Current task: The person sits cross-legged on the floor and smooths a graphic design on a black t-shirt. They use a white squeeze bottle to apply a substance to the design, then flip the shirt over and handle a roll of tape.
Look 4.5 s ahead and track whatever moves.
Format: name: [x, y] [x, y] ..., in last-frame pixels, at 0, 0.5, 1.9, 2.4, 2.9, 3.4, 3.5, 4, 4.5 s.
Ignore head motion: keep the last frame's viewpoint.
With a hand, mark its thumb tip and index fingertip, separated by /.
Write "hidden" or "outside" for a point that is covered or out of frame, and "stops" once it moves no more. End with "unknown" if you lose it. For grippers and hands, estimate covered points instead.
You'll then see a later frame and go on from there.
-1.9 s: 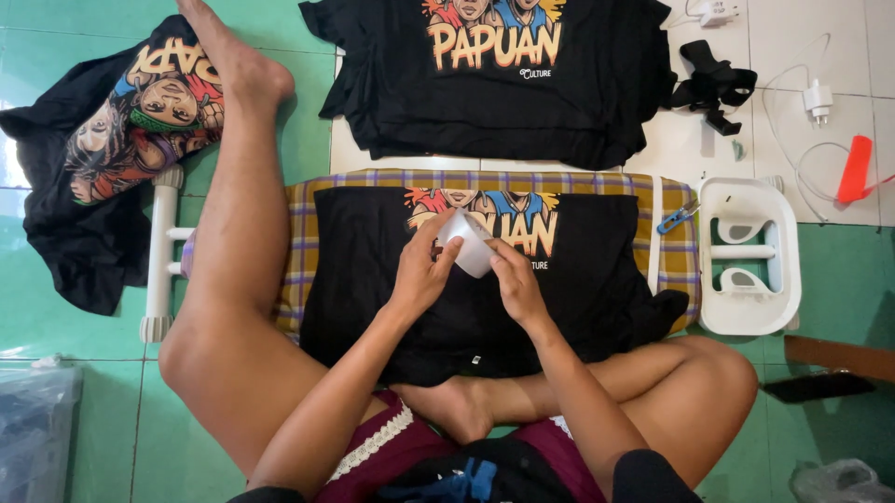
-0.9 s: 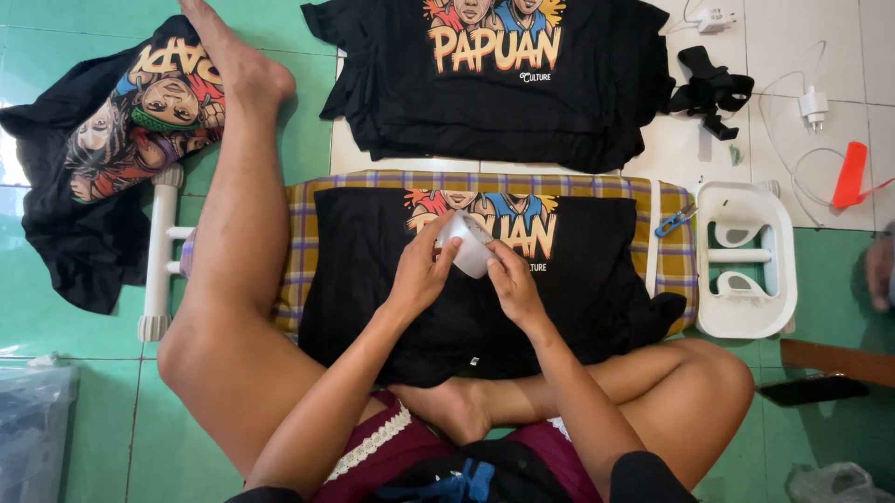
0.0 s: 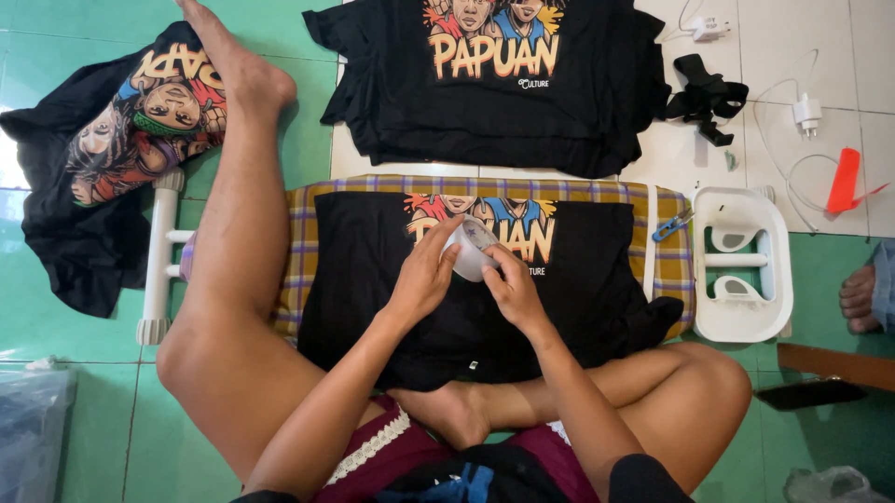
left hand: [459, 246]/[467, 213] [459, 246]/[466, 215] [462, 246]/[464, 243] [466, 267]/[476, 257] [460, 270]/[476, 259] [462, 272]/[481, 259] [463, 272]/[481, 260] [464, 271]/[481, 259] [461, 275]/[483, 249]
right hand: [484, 269]/[479, 264] [484, 271]/[478, 265] [490, 258]/[491, 225] [498, 253]/[487, 224] [494, 255]/[488, 224] [498, 250]/[488, 222] [499, 250]/[488, 222] [501, 246]/[490, 220] [501, 242]/[507, 216]

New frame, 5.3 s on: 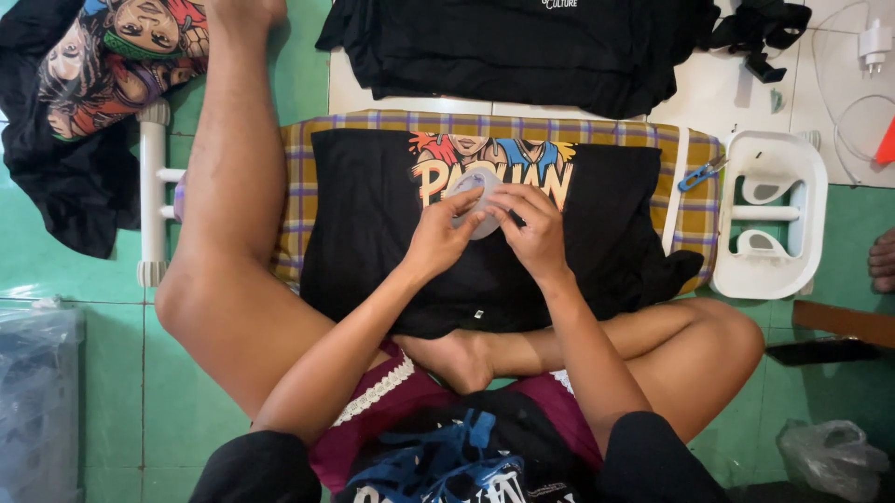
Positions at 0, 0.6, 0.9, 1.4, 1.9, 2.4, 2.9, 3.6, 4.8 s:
left hand: [484, 214]/[485, 188] [490, 233]/[493, 190] [486, 223]/[482, 191] [485, 223]/[483, 191] [484, 226]/[485, 194] [483, 227]/[486, 193] [484, 225]/[485, 192] [481, 222]/[476, 188] [485, 208]/[467, 158]
right hand: [485, 205]/[489, 197] [500, 197]/[506, 205] [495, 202]/[500, 207] [488, 201]/[491, 201] [491, 210]/[495, 199] [494, 200]/[499, 205] [496, 200]/[499, 190] [491, 211]/[493, 214] [492, 196]/[506, 167]

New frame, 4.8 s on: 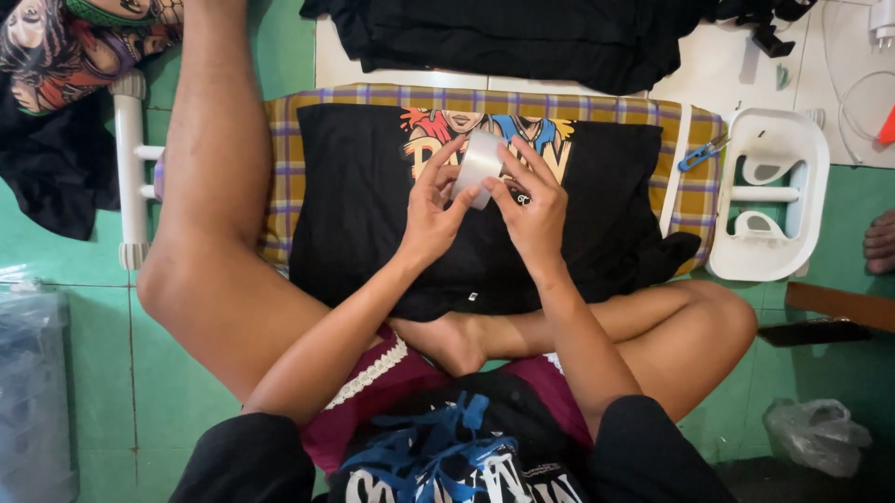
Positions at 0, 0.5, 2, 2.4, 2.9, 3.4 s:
roll of clear tape: [478, 169] [475, 160] [469, 166] [468, 168] [471, 163] [459, 169]
left hand: [479, 188]/[460, 135] [483, 194]/[459, 139] [487, 203]/[472, 179] [485, 203]/[470, 185] [489, 201]/[474, 176] [480, 205]/[469, 177]
right hand: [487, 175]/[502, 145] [491, 177]/[507, 157] [503, 173]/[503, 174] [501, 171]/[503, 174] [504, 172]/[512, 165] [500, 179]/[496, 173]

